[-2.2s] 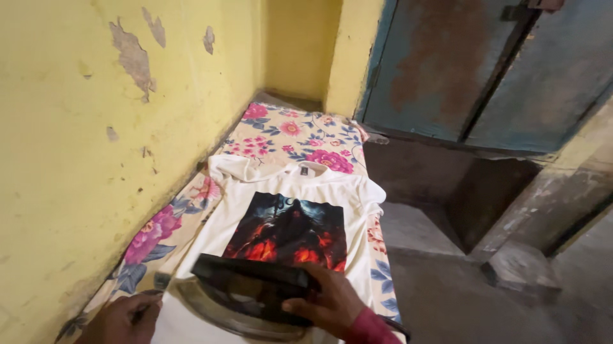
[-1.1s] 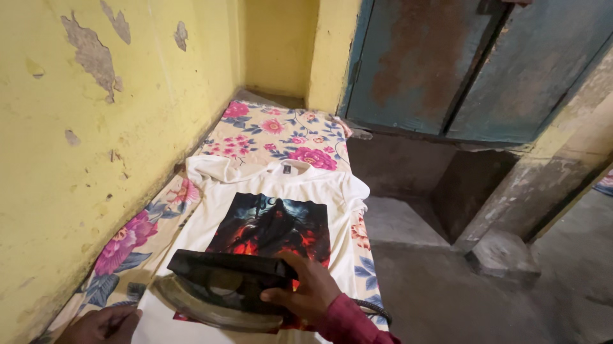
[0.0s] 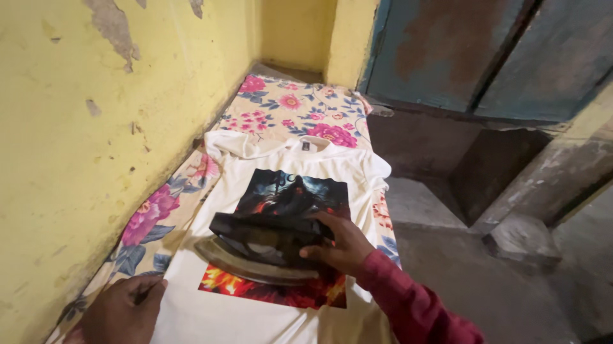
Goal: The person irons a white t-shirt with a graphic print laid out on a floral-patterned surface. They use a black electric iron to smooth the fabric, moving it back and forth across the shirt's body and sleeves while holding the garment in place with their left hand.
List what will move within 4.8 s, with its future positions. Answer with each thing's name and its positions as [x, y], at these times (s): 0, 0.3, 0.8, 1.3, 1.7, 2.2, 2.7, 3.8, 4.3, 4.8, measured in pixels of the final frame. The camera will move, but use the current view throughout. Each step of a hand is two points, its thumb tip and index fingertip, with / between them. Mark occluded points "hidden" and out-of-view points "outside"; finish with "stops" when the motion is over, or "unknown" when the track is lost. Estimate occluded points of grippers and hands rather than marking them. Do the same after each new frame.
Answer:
black electric iron: [262, 248] [265, 245] [253, 238] [258, 230] [245, 223] [251, 214] [257, 198] [250, 228] [253, 248] [248, 260]
left hand: [164, 286]/[157, 284] [157, 281]/[149, 278] [165, 278]/[155, 276] [179, 275]/[158, 260] [177, 276]/[168, 263] [169, 276]/[168, 265] [165, 275]/[168, 264] [182, 275]/[183, 261] [178, 276]/[183, 262] [175, 280]/[182, 266]
right hand: [301, 255]/[303, 222] [303, 255]/[306, 219] [291, 248]/[297, 216] [292, 239]/[299, 208] [275, 233]/[267, 191] [281, 225]/[276, 185] [284, 209]/[282, 174] [246, 218]/[248, 196] [261, 229]/[238, 206] [254, 244]/[235, 219]

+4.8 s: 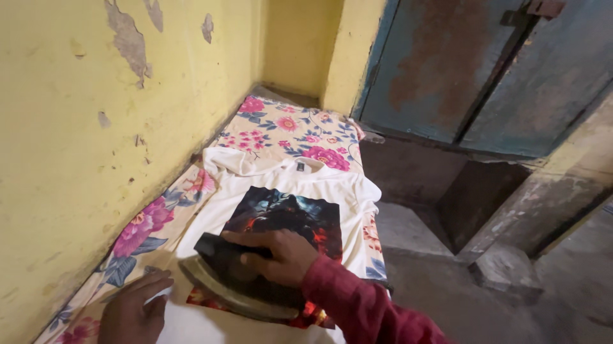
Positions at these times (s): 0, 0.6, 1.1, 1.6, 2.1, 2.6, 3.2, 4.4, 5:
black electric iron: [241, 277] [240, 267] [244, 259] [249, 249] [242, 248] [246, 261] [252, 255] [263, 241] [258, 237]
right hand: [249, 260]/[231, 236] [240, 251]/[224, 225] [237, 242]/[227, 216] [245, 234]/[235, 209] [238, 232]/[229, 208] [242, 245]/[230, 220] [249, 240]/[239, 215] [260, 229]/[251, 204] [251, 221]/[264, 214]

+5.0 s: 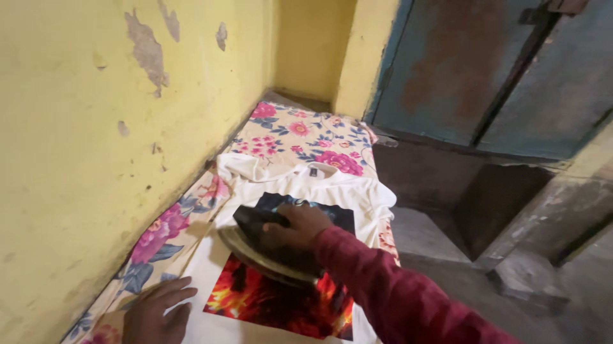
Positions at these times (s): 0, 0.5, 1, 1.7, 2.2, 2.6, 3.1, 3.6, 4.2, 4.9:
black electric iron: [273, 245] [268, 238] [261, 247] [255, 257] [248, 278] [245, 269] [241, 276] [250, 285] [249, 303] [244, 335]
left hand: [186, 304]/[191, 291] [187, 302]/[193, 287] [188, 301]/[194, 286] [179, 302]/[187, 283] [175, 302]/[184, 285] [175, 302]/[183, 284] [170, 302]/[176, 284] [168, 300]/[176, 280] [168, 297]/[170, 273] [167, 302]/[173, 275]
right hand: [266, 229]/[278, 220] [257, 220]/[278, 221] [252, 224]/[268, 225] [245, 235]/[261, 233] [237, 258]/[256, 254] [230, 250]/[247, 247] [224, 255]/[240, 255] [238, 265]/[253, 262] [234, 283]/[251, 277] [231, 319]/[254, 311]

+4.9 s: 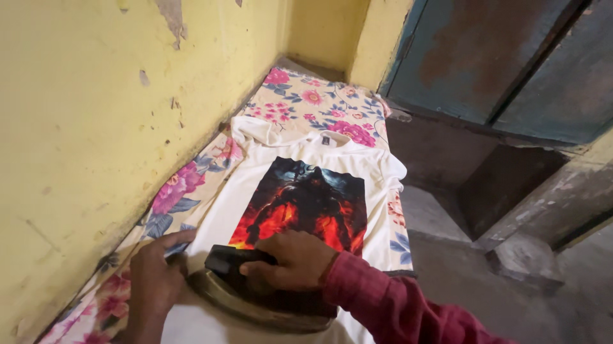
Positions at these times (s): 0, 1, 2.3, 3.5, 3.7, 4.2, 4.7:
black electric iron: [259, 288] [239, 288] [235, 283] [267, 239] [267, 229] [266, 211] [267, 207]
left hand: [182, 256]/[189, 231] [169, 250]/[177, 228] [175, 250]/[177, 232] [190, 250]/[181, 236] [187, 252]/[184, 237] [189, 252]/[201, 236] [229, 266]/[229, 242]
right hand: [247, 271]/[268, 268] [222, 269]/[244, 266] [224, 264]/[243, 258] [262, 220]/[264, 189] [264, 209]/[265, 178] [263, 195]/[268, 170] [267, 193]/[270, 166]

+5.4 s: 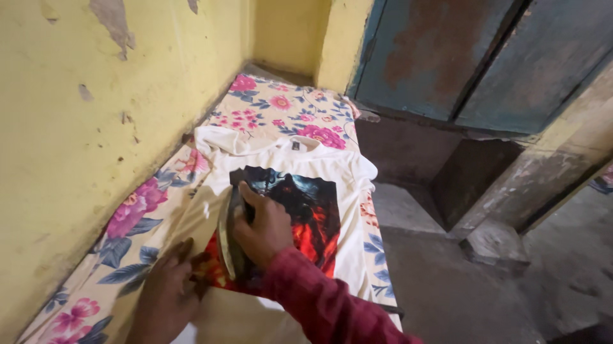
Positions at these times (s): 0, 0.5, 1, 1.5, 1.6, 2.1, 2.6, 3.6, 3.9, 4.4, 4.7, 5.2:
black electric iron: [242, 226] [245, 227] [250, 209] [256, 224] [259, 215] [270, 226] [276, 210] [278, 208] [273, 211] [256, 214] [268, 221] [238, 220]
left hand: [198, 286]/[202, 259] [201, 286]/[203, 266] [200, 286]/[199, 255] [200, 284]/[202, 257] [202, 282]/[201, 254] [204, 279]/[201, 252] [207, 280]/[204, 251] [206, 281]/[200, 254] [213, 281]/[200, 250] [205, 274]/[196, 251] [201, 272]/[195, 252] [193, 273]/[190, 256]
right hand: [241, 210]/[245, 184] [240, 210]/[252, 184] [244, 194]/[252, 168] [253, 213]/[261, 185] [256, 202]/[264, 175] [269, 210]/[278, 186] [274, 193]/[283, 173] [277, 196]/[287, 169] [271, 200]/[271, 170] [260, 203]/[249, 175] [275, 210]/[264, 185] [243, 208]/[232, 187]

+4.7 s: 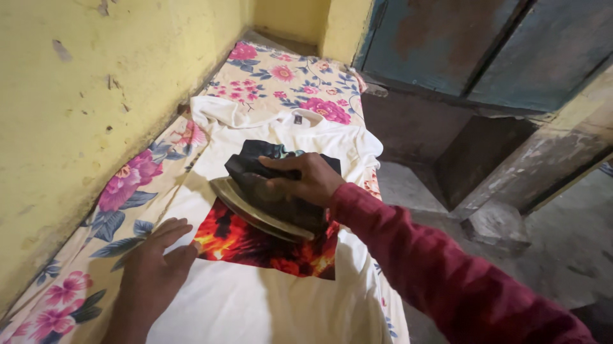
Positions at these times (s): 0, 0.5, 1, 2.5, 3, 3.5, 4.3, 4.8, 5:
black electric iron: [265, 197] [234, 195] [244, 213] [240, 215] [240, 213] [234, 196] [241, 194] [251, 197] [246, 187]
left hand: [195, 248]/[189, 227] [187, 249]/[184, 231] [162, 246]/[156, 230] [191, 249]/[175, 217] [199, 259]/[168, 222] [191, 250]/[174, 230] [203, 266]/[167, 227] stops
right hand: [273, 185]/[262, 159] [239, 183]/[227, 160] [250, 200]/[234, 177] [240, 207]/[226, 184] [247, 207]/[234, 182] [238, 189]/[228, 164] [246, 183]/[236, 159] [259, 189]/[248, 165] [251, 179]/[244, 155]

